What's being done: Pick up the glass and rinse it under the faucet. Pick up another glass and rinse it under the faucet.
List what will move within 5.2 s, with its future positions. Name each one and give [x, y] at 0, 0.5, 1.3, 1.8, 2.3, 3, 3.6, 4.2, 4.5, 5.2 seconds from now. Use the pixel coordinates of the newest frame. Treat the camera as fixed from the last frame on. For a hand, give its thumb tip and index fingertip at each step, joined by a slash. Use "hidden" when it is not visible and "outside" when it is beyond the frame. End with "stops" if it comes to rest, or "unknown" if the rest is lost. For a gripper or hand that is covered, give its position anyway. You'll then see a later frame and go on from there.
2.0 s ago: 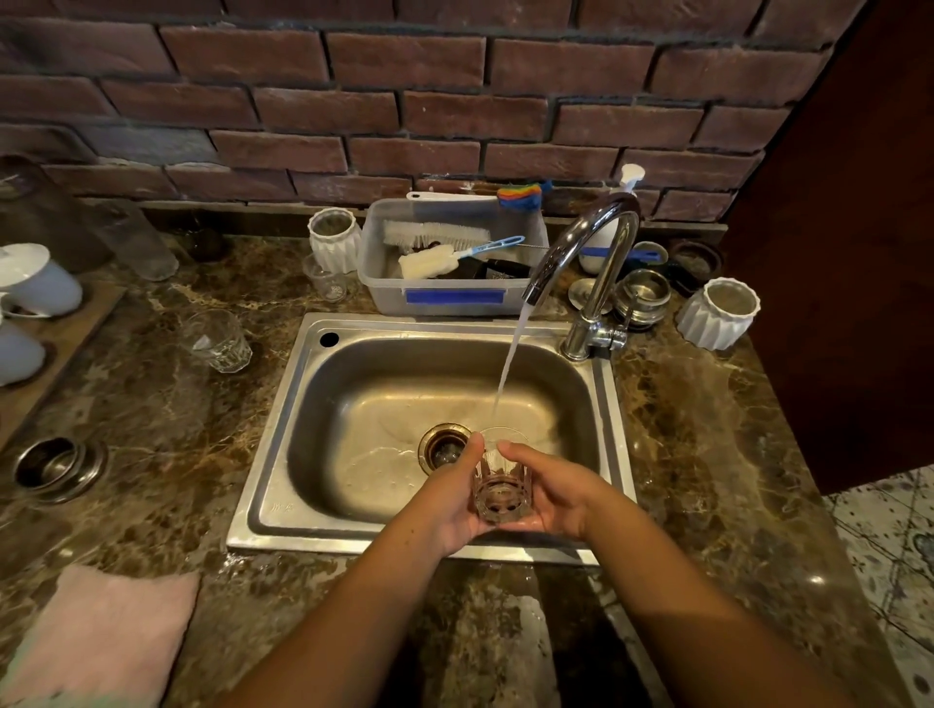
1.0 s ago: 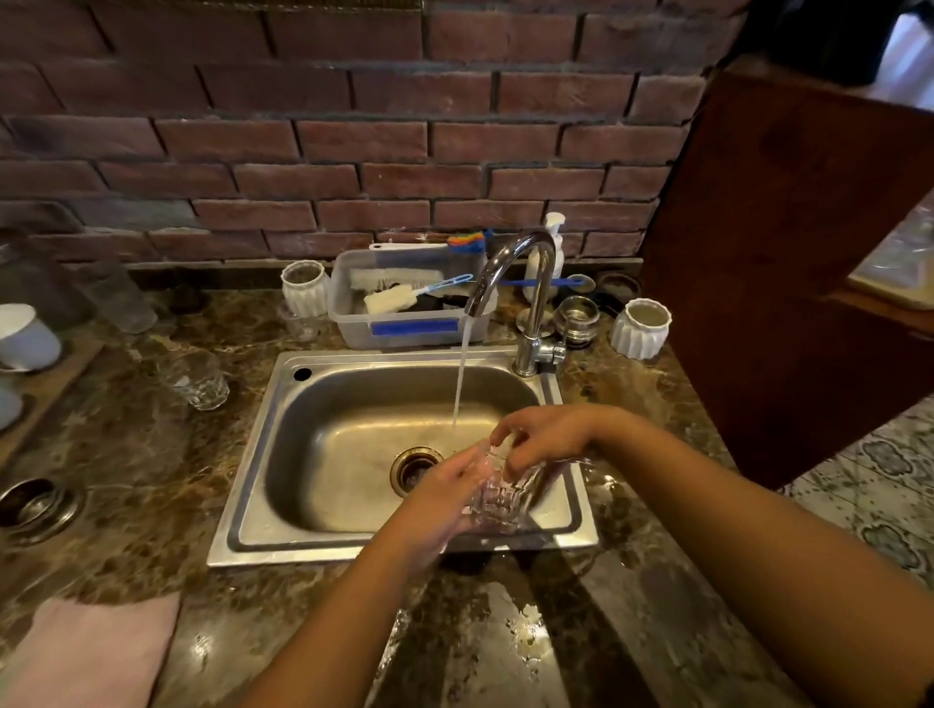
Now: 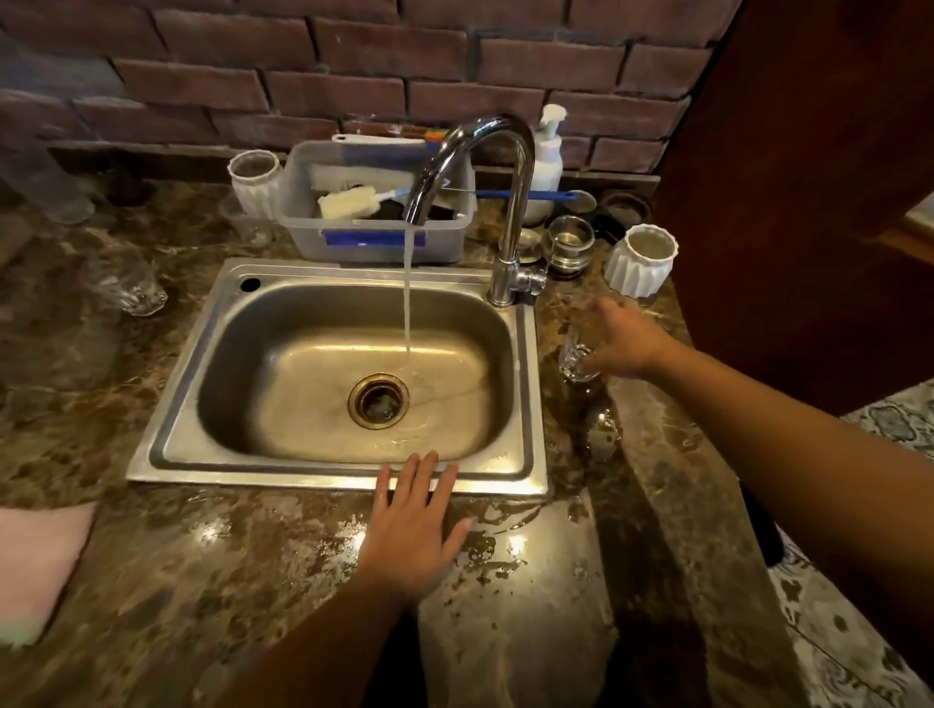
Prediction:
clear faceted drinking glass: [581, 353] [596, 323] [599, 335] stops
clear faceted drinking glass: [128, 283] [128, 283] [128, 283] [128, 283] [128, 283] [116, 287] [267, 376] [376, 356] [396, 349] [413, 318]
left hand: [470, 512]/[451, 461] [469, 517]/[450, 476] [456, 516]/[445, 457] [230, 507]/[230, 466] [237, 512]/[234, 465] [236, 512]/[231, 462] [236, 493]/[228, 452] [400, 399]/[367, 333] [411, 384]/[391, 328] [415, 333]/[410, 298]
right hand: [576, 369]/[590, 311] [593, 342]/[606, 289] [493, 421]/[492, 378] [258, 431]/[259, 403] [109, 314]/[110, 251] [94, 305]/[96, 241] [242, 403]/[243, 321] [356, 383]/[369, 305] [367, 369]/[404, 299] [387, 310]/[420, 277]

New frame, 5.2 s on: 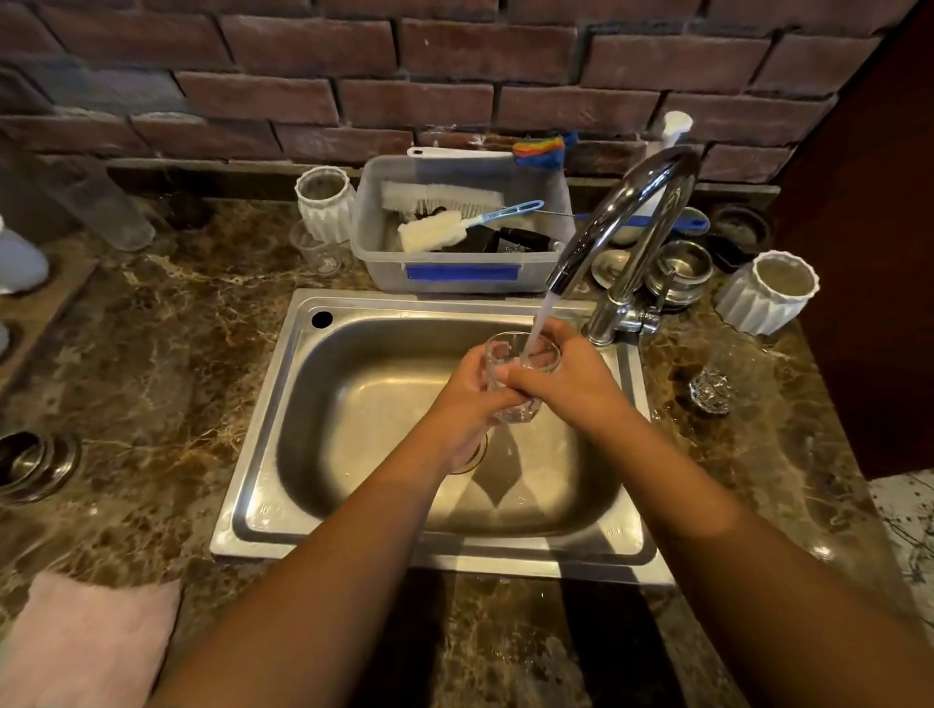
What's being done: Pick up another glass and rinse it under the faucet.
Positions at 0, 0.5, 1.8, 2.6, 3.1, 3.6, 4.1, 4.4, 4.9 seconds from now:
clear faceted drinking glass: [518, 374] [514, 368] [513, 368] [516, 372] [509, 363] [518, 367] [513, 359] [532, 355] [512, 356]
left hand: [527, 398]/[516, 351] [481, 354]/[523, 355] [496, 337]/[516, 346] [505, 345]/[510, 353] [511, 348]/[525, 371] [493, 362]/[525, 363] [509, 336]/[530, 361] [509, 341]/[531, 348] [524, 327]/[539, 366]
right hand: [498, 372]/[526, 326] [497, 362]/[509, 338] [502, 385]/[489, 390] [503, 371]/[494, 381] [498, 400]/[494, 395] [493, 370]/[489, 392] [492, 393]/[495, 396] [507, 336]/[504, 370] [497, 385]/[492, 390]

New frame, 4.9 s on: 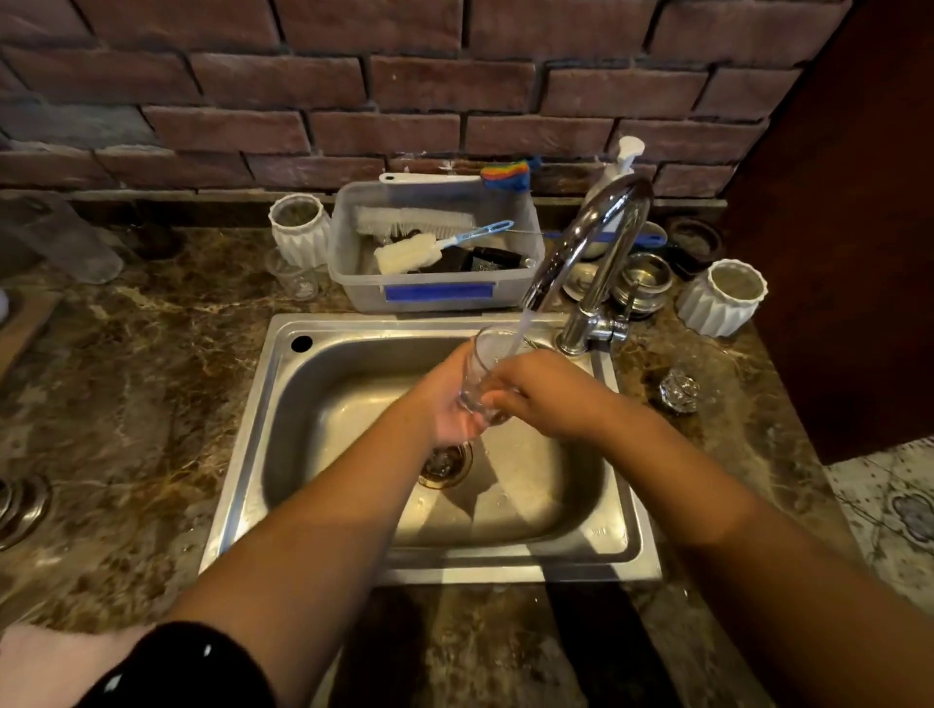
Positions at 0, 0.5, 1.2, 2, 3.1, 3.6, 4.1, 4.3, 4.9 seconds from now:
clear faceted drinking glass: [493, 369] [518, 360] [506, 352] [507, 354] [499, 356] [494, 361] [516, 353] [513, 369] [509, 354]
left hand: [503, 341]/[520, 378] [494, 354]/[523, 361] [488, 342]/[518, 366] [501, 333]/[520, 371] [464, 359]/[500, 362] [492, 359]/[506, 371] [482, 338]/[516, 344] [485, 342]/[503, 349] [478, 344]/[505, 355]
right hand: [481, 399]/[476, 403] [483, 350]/[497, 378] [483, 368]/[489, 383] [486, 389]/[498, 391] [463, 361]/[478, 390] [476, 373]/[477, 390] [486, 338]/[497, 374] [509, 343]/[500, 361] [479, 336]/[481, 374]

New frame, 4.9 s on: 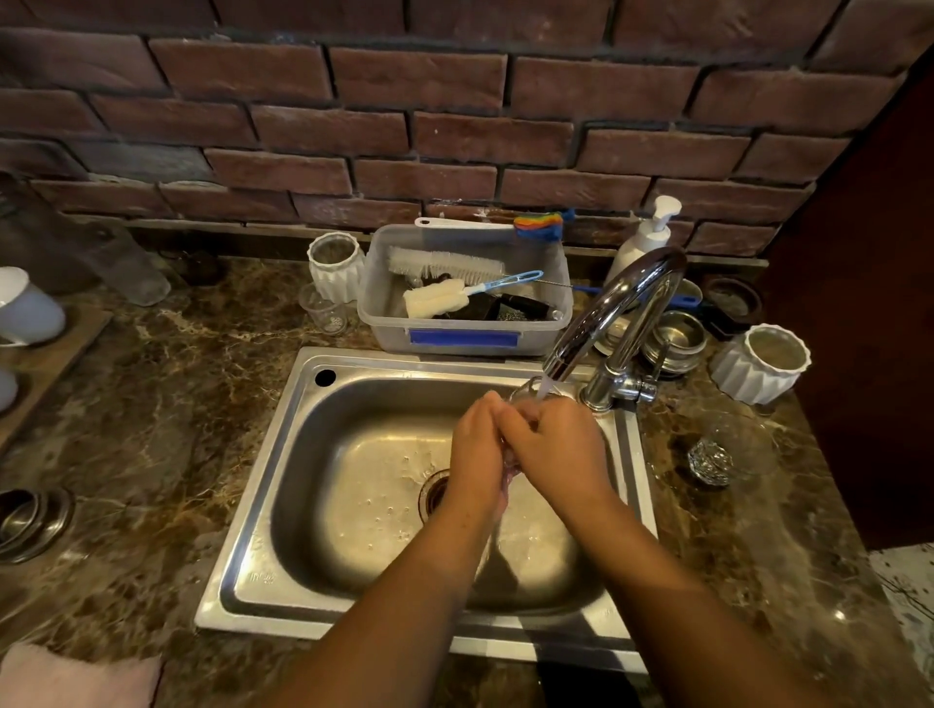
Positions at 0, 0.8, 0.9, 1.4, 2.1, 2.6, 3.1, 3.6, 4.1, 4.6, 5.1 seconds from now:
clear faceted drinking glass: [528, 415] [523, 421] [521, 434] [520, 459] [504, 483] [530, 460] [521, 445] [516, 434] [533, 448] [523, 444] [523, 439]
left hand: [497, 400]/[524, 413] [492, 408]/[530, 416] [493, 417]/[536, 428] [508, 430]/[554, 464] [502, 452]/[521, 480] [527, 412]/[551, 445] [495, 408]/[557, 440] [507, 397]/[545, 420] [530, 399]/[554, 426] [497, 405]/[553, 440] [505, 401]/[551, 431]
right hand: [498, 396]/[497, 435] [498, 425]/[509, 399] [492, 420]/[516, 385] [544, 405]/[512, 429] [495, 442]/[498, 443] [507, 385]/[508, 402] [499, 400]/[515, 413] [516, 384]/[511, 390] [523, 371]/[527, 409] [507, 392]/[514, 409] [508, 387]/[521, 405]

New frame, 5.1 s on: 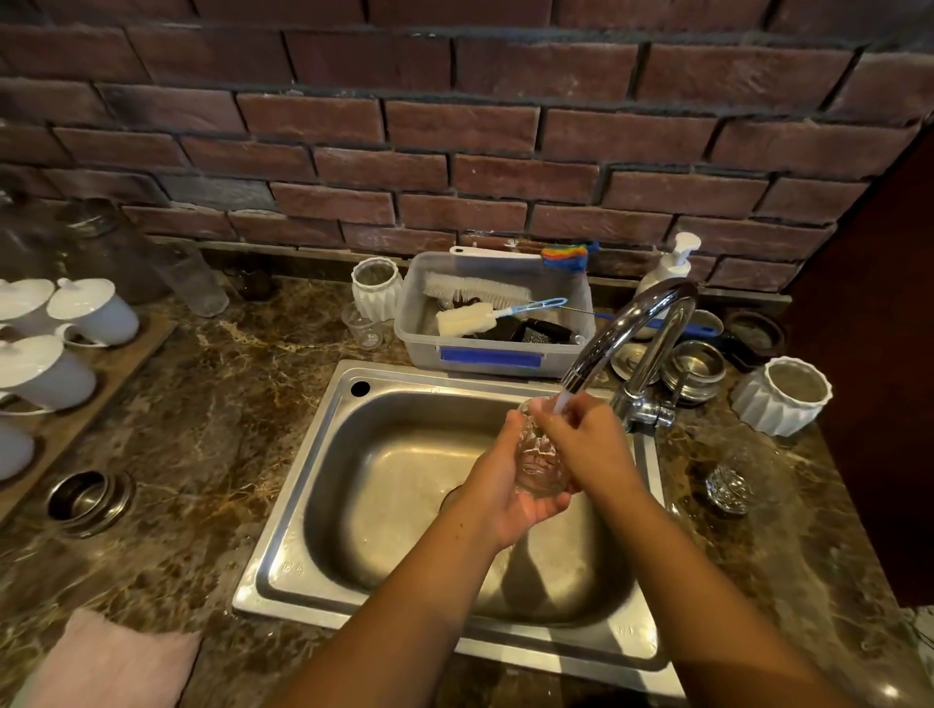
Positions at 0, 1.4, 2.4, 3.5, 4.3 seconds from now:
left hand: [526, 413]/[568, 444] [540, 419]/[568, 454] [513, 426]/[549, 442] [534, 422]/[575, 457] [545, 461]/[531, 415]
right hand: [529, 400]/[541, 417] [537, 392]/[542, 431] [510, 438]/[534, 411] [563, 389]/[545, 422] [537, 459]/[539, 437]

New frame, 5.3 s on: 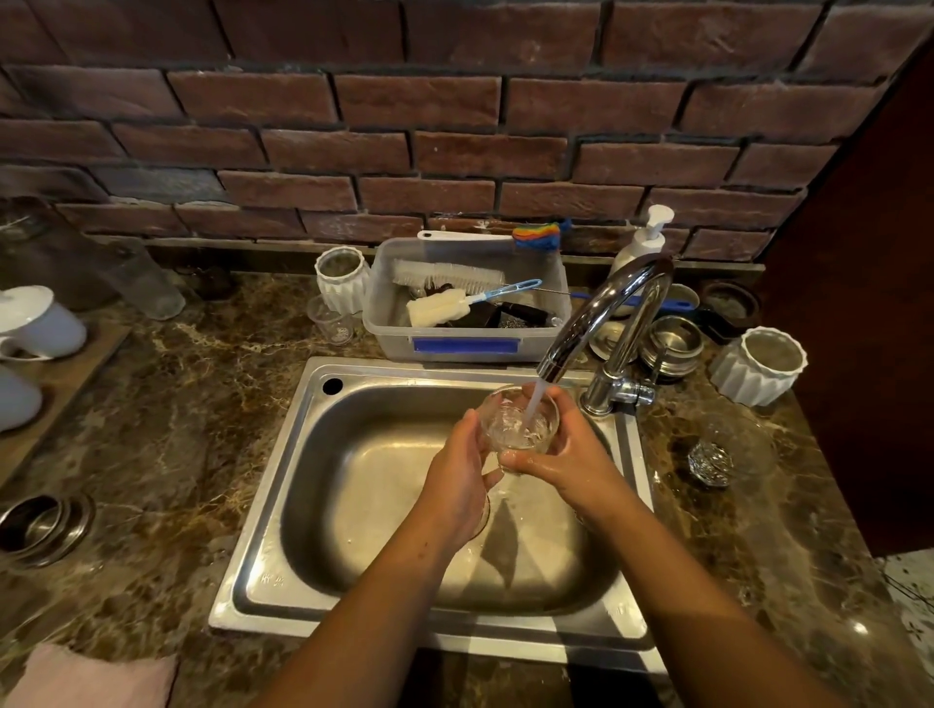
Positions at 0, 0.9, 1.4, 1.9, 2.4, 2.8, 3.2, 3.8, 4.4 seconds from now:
clear faceted drinking glass: [518, 425] [514, 434] [516, 440] [508, 501] [500, 551] [504, 589] [539, 598] [668, 580] [765, 528]
left hand: [472, 413]/[506, 403] [487, 403]/[511, 396] [487, 404]/[514, 400] [483, 436]/[496, 424] [475, 504]/[500, 503] [473, 534]/[496, 537] [517, 545]/[538, 556] [598, 648]/[586, 611] [609, 680]/[575, 611]
right hand: [495, 464]/[517, 390] [496, 476]/[512, 399] [497, 483]/[511, 406] [498, 500]/[509, 455] [505, 514]/[484, 519] [498, 536]/[483, 560] [527, 552]/[519, 555] [642, 576]/[671, 520] [731, 541]/[779, 487]

